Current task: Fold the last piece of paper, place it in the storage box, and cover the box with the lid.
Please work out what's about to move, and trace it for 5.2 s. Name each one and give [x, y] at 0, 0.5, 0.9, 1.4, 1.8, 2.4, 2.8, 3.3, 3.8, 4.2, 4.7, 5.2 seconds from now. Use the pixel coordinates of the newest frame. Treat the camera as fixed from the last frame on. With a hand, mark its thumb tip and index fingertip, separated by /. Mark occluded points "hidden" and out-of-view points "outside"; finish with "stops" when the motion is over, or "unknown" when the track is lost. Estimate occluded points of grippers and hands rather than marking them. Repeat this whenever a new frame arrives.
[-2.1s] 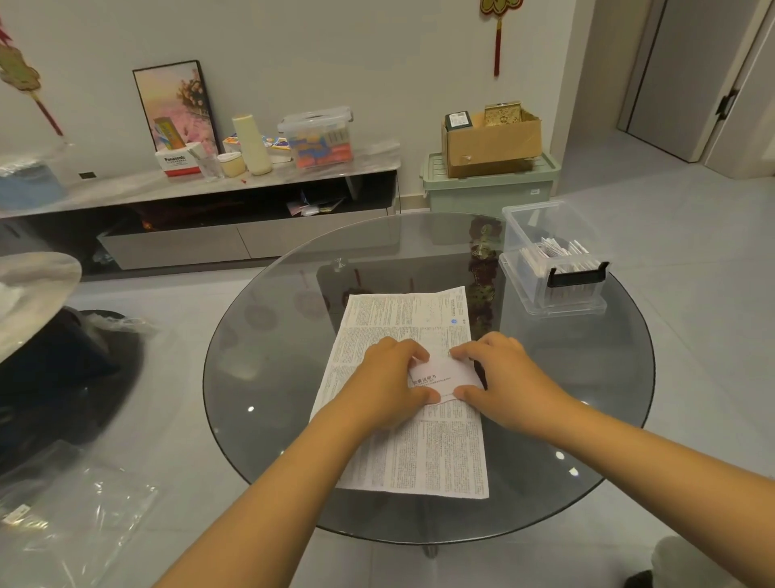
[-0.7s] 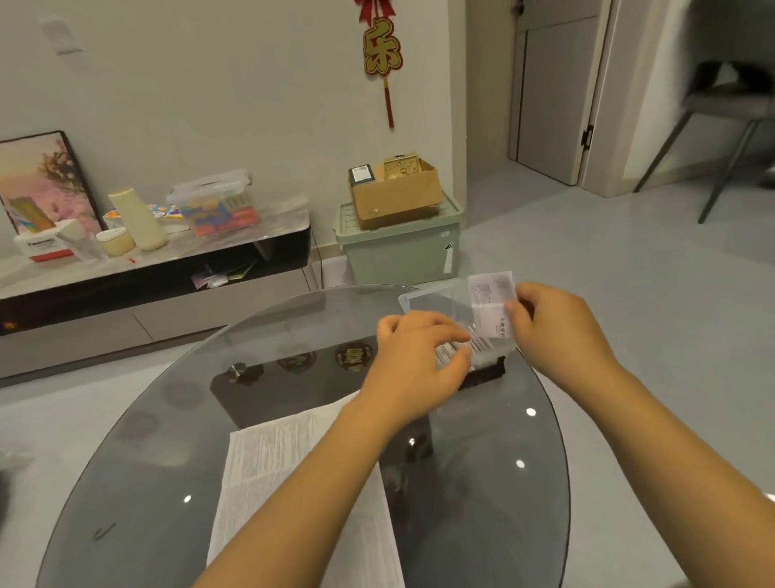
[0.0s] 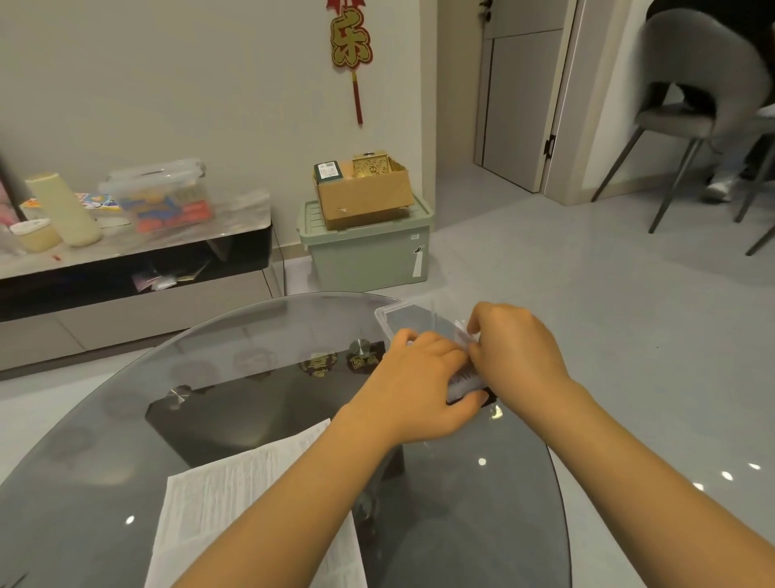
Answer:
large printed instruction sheet: [242, 503] [242, 503] [242, 503] [242, 503] [283, 488] [294, 492] [296, 489] [344, 480] [338, 459] [344, 469] [342, 477] [344, 482]
left hand: [482, 387]/[462, 381] [484, 395]/[481, 338] [488, 392]/[472, 329] [435, 526]/[410, 432] outside outside outside outside outside outside/[300, 565] outside outside
right hand: [477, 327]/[474, 326] [496, 339]/[485, 329] [511, 335]/[494, 318] [454, 447]/[431, 433] outside/[364, 563] outside outside [359, 562]/outside [370, 574]/[377, 480] outside outside outside

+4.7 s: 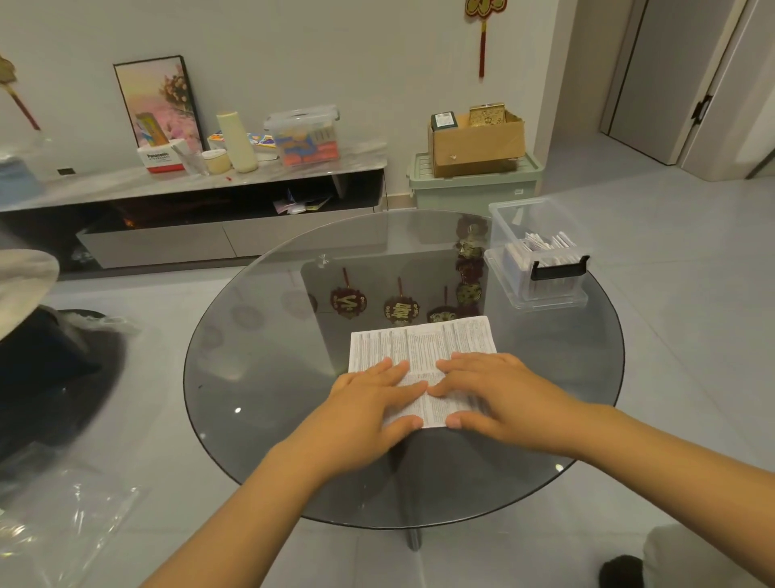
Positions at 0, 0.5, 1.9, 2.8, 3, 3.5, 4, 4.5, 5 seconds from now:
large printed instruction sheet: [424, 366] [426, 368] [421, 370] [419, 362] [422, 365] [423, 361] [427, 371] [428, 379] [437, 358]
left hand: [422, 412]/[431, 370] [426, 424]/[433, 381] [451, 422]/[448, 365] [412, 378]/[380, 300] [415, 378]/[421, 350] [422, 383]/[404, 394] [418, 371]/[410, 356] [425, 385]/[416, 393] [428, 349]/[436, 353]
right hand: [439, 418]/[417, 384] [448, 412]/[451, 411] [477, 394]/[455, 397] [442, 367]/[454, 368] [436, 372]/[450, 348] [431, 392]/[430, 362] [437, 365]/[466, 380] [444, 381]/[437, 383] [455, 346]/[458, 360]

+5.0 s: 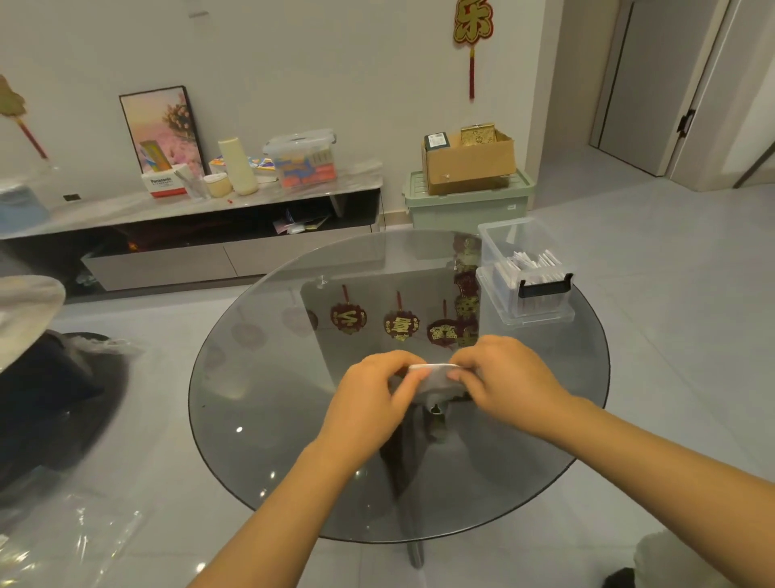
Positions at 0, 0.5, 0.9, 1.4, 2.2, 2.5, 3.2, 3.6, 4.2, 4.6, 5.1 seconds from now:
large printed instruction sheet: [435, 371] [487, 304] [537, 239] [580, 217] [558, 238] [558, 234] [558, 251] hidden hidden hidden hidden
clear plastic storage box with black latch: [524, 268] [524, 268] [524, 268] [524, 268] [524, 268] [524, 268] [524, 268] [534, 262] [526, 247] [423, 266] [400, 285]
clear plastic box lid: [523, 308] [523, 308] [523, 308] [523, 308] [523, 308] [523, 308] [523, 308] [523, 308] [523, 308] [523, 308] [526, 281]
left hand: [422, 364]/[430, 368] [465, 287]/[471, 290] [521, 221]/[526, 206] [562, 255]/[573, 255] [554, 267]/[554, 260] [555, 267]/[546, 273] [560, 274]/[565, 258] [557, 283]/[567, 244] [526, 274]/[537, 247] [473, 274]/[469, 274] [461, 276]/[449, 268]
right hand: [447, 361]/[451, 374] [500, 291]/[489, 296] [554, 236]/[548, 237] [596, 217]/[592, 216] [573, 237]/[572, 237] [574, 234]/[574, 234] [579, 254]/[573, 242] [580, 252]/[573, 250] [583, 243]/[579, 258] [520, 251]/[512, 243] [520, 308]/[524, 309]

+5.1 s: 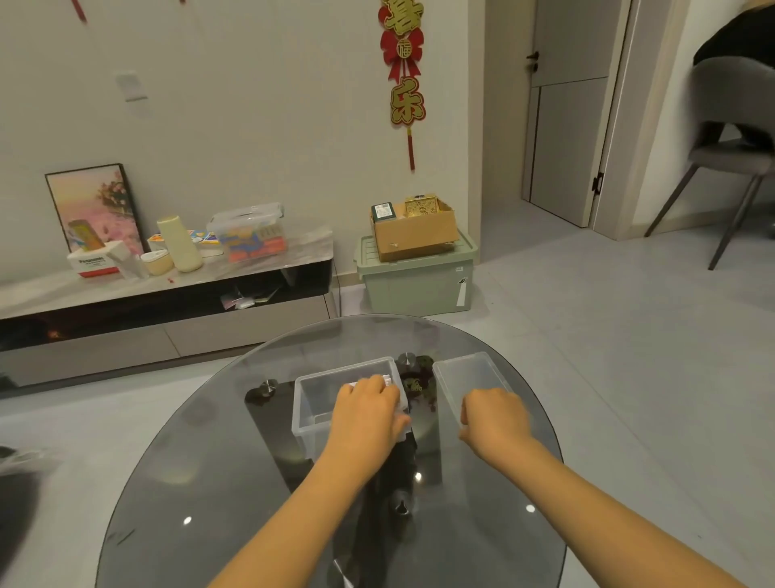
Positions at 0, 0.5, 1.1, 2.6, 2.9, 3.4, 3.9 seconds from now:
clear plastic storage box with black latch: [349, 406] [346, 412] [353, 411] [349, 415] [352, 413] [351, 413] [336, 358]
clear plastic box lid: [476, 388] [484, 399] [500, 416] [333, 397] [337, 393] [333, 395] [322, 335]
left hand: [410, 397]/[398, 383] [430, 409]/[419, 390] [478, 420]/[472, 396] [305, 400]/[311, 406] [305, 401]/[310, 396] [301, 398]/[307, 389] [294, 348]/[300, 344]
right hand: [472, 419]/[477, 427] [471, 436]/[473, 419] [479, 454]/[497, 388] [367, 384]/[360, 362] [373, 384]/[381, 374] [374, 376]/[402, 347] [355, 328]/[373, 316]

